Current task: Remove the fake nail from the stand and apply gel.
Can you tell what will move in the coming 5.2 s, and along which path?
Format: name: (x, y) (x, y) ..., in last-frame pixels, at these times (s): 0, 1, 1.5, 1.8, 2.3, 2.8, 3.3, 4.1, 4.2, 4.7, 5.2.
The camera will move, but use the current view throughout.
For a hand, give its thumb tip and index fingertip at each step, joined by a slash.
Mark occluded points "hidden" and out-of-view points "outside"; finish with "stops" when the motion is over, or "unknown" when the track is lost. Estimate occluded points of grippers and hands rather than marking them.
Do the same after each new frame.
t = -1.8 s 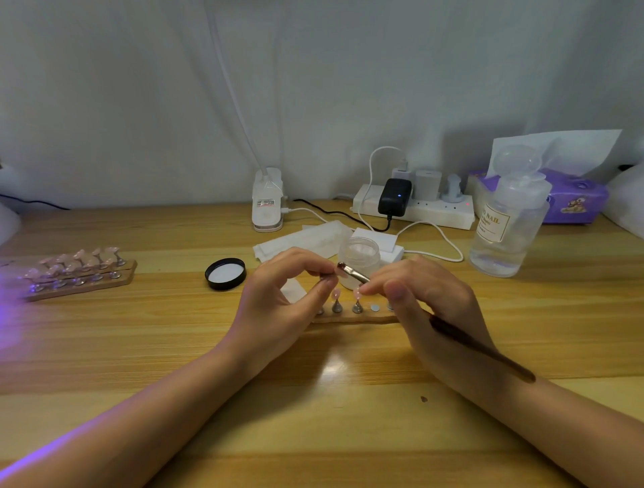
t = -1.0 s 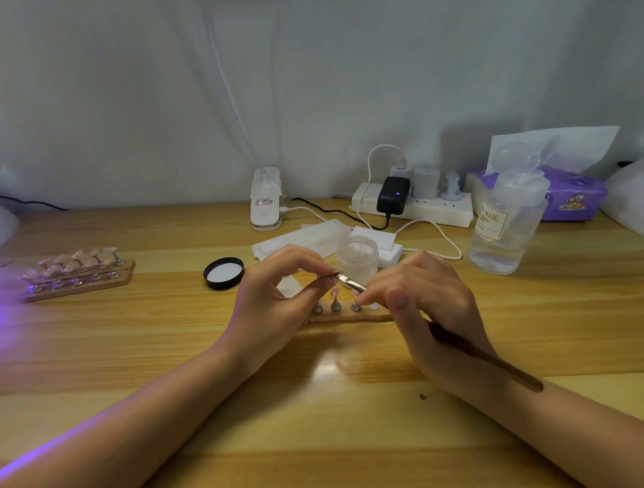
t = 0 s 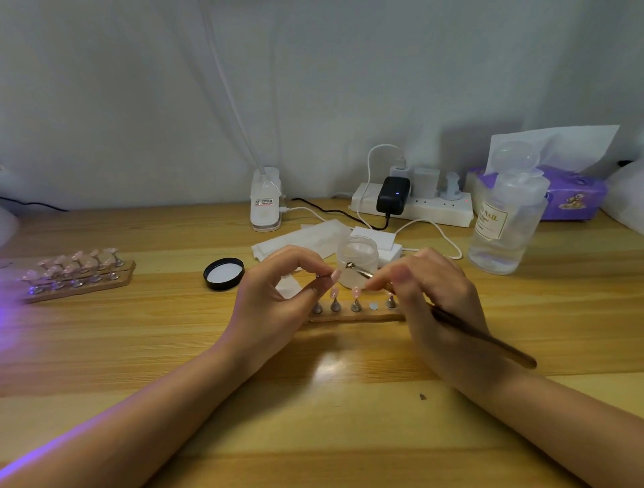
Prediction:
brown-handled nail brush: (441, 314) (446, 311) (444, 319) (457, 322) (463, 320) (450, 327) (436, 327) (452, 321) (444, 323) (435, 323) (437, 319)
left hand: (336, 278)/(336, 271) (338, 278)/(340, 272) (339, 277)/(345, 254) (332, 276)/(348, 258) (333, 277)/(350, 265) stops
right hand: (401, 261)/(366, 282) (410, 256)/(369, 279) (395, 260)/(362, 283) (413, 262)/(374, 301) (420, 259)/(373, 295) (411, 265)/(370, 294) (393, 270)/(359, 288) (411, 260)/(372, 296) (404, 263)/(366, 288) (396, 267)/(360, 286) (405, 264)/(359, 283)

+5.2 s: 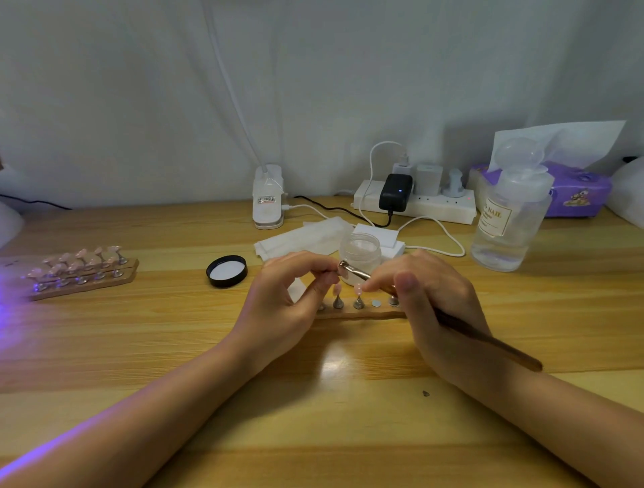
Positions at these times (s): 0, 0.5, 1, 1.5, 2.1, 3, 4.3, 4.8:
brown-handled nail brush: (441, 316) (446, 322) (444, 320) (449, 316) (459, 301) (461, 316) (420, 298) (444, 285)
pink fake nail on metal peg: (341, 272) (338, 276) (339, 277) (341, 276) (339, 274) (341, 266) (358, 281) (384, 270)
left hand: (338, 274)/(352, 266) (339, 277)/(348, 262) (339, 278)/(346, 260) (337, 280)/(343, 263) (341, 276)/(348, 263) (336, 273)/(348, 248) (350, 289)/(365, 262) (373, 315)/(363, 248)
right hand: (408, 260)/(362, 280) (408, 262)/(365, 286) (406, 265)/(364, 288) (411, 259)/(367, 288) (422, 251)/(382, 280) (420, 257)/(376, 297) (353, 291)/(365, 264) (379, 272)/(389, 254)

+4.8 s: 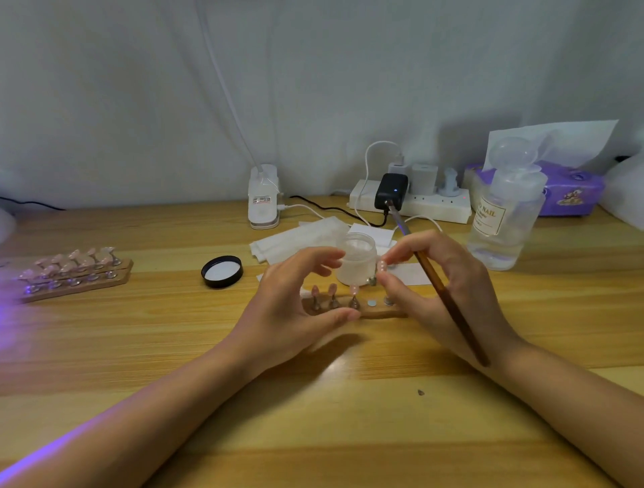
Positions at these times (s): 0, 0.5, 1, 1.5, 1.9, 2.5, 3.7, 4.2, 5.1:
brown-handled nail brush: (439, 285) (419, 297) (437, 287) (452, 274) (446, 272) (412, 297) (405, 305) (406, 303) (390, 204)
pink fake nail on metal peg: (379, 270) (370, 292) stops
pink fake nail on metal peg: (388, 300) (388, 300) (387, 287) (399, 270) (391, 262) (353, 278) (341, 280) (336, 277) (316, 254)
left hand: (369, 314)/(358, 248) (351, 316)/(351, 263) (346, 315)/(348, 263) (350, 312)/(352, 262) (363, 306)/(353, 262) (360, 298)/(356, 287) (346, 288)/(352, 280) (347, 287)/(351, 273) (335, 271)/(336, 246)
right hand: (374, 271)/(384, 254) (366, 292)/(369, 281) (379, 292)/(384, 273) (393, 269)/(398, 252) (381, 263)/(392, 245) (345, 285)/(355, 260) (339, 289)/(357, 267) (331, 303)/(355, 265) (341, 204)/(374, 215)

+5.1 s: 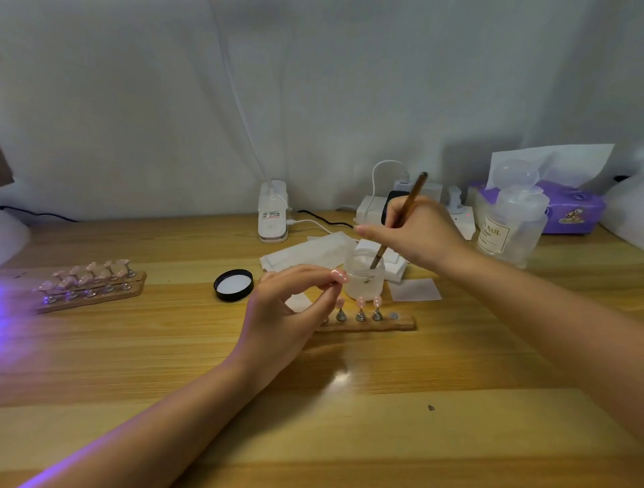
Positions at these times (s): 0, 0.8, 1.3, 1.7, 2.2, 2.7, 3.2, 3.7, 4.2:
brown-handled nail brush: (399, 223) (442, 227) (460, 290) (456, 318) (452, 328) (458, 329) (456, 323) (437, 317) (434, 321)
left hand: (347, 287)/(348, 264) (333, 286)/(345, 271) (336, 287)/(350, 271) (337, 289)/(352, 268) (336, 289)/(349, 266) (334, 287)/(351, 267) (336, 288)/(353, 270) (340, 288)/(354, 275) (341, 287)/(355, 276)
right hand: (351, 222)/(383, 233) (419, 195)/(418, 227) (437, 251)/(400, 258) (431, 266)/(389, 286) (421, 274)/(377, 302) (421, 275)/(379, 306) (425, 269)/(382, 293) (407, 267)/(372, 284) (404, 270)/(364, 289)

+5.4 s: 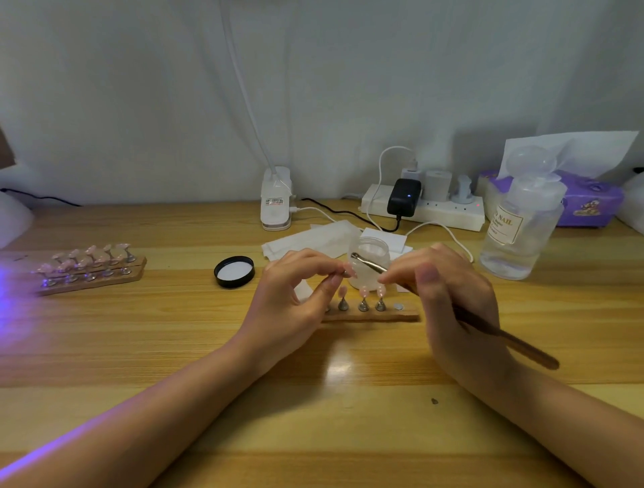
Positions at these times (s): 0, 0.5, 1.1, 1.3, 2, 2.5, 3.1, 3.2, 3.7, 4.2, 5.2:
brown-handled nail brush: (455, 310) (443, 307) (455, 312) (467, 307) (450, 322) (453, 321) (449, 316) (448, 305) (446, 311) (450, 309) (453, 306)
right hand: (429, 253)/(382, 276) (416, 252)/(374, 267) (421, 255)/(378, 287) (432, 252)/(392, 280) (413, 262)/(371, 287) (419, 259)/(375, 289) (409, 260)/(376, 286) (414, 257)/(381, 276) (414, 257)/(377, 280) (416, 257)/(381, 282) (418, 255)/(383, 281)

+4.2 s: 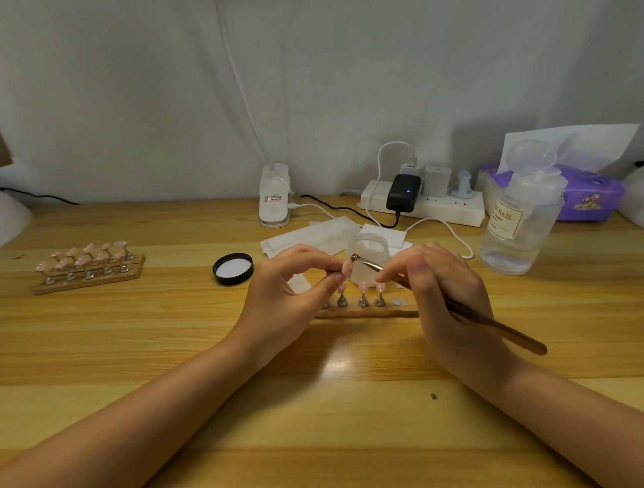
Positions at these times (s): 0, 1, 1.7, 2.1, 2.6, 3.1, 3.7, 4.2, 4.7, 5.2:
brown-handled nail brush: (449, 304) (452, 301) (455, 306) (460, 296) (455, 300) (429, 303) (449, 312) (455, 316) (464, 320) (464, 316)
left hand: (351, 274)/(353, 263) (349, 272)/(353, 263) (348, 272)/(357, 259) (347, 273)/(354, 256) (348, 272)/(355, 255) (345, 272)/(353, 245) (339, 273)/(350, 246) (342, 273)/(355, 248) (343, 272)/(355, 252) (337, 272)/(351, 249)
right hand: (415, 252)/(380, 278) (417, 250)/(382, 277) (415, 251)/(378, 276) (428, 246)/(390, 272) (419, 250)/(384, 273) (382, 266)/(370, 260) (422, 257)/(372, 281) (424, 257)/(379, 285) (433, 256)/(384, 292) (436, 252)/(386, 286)

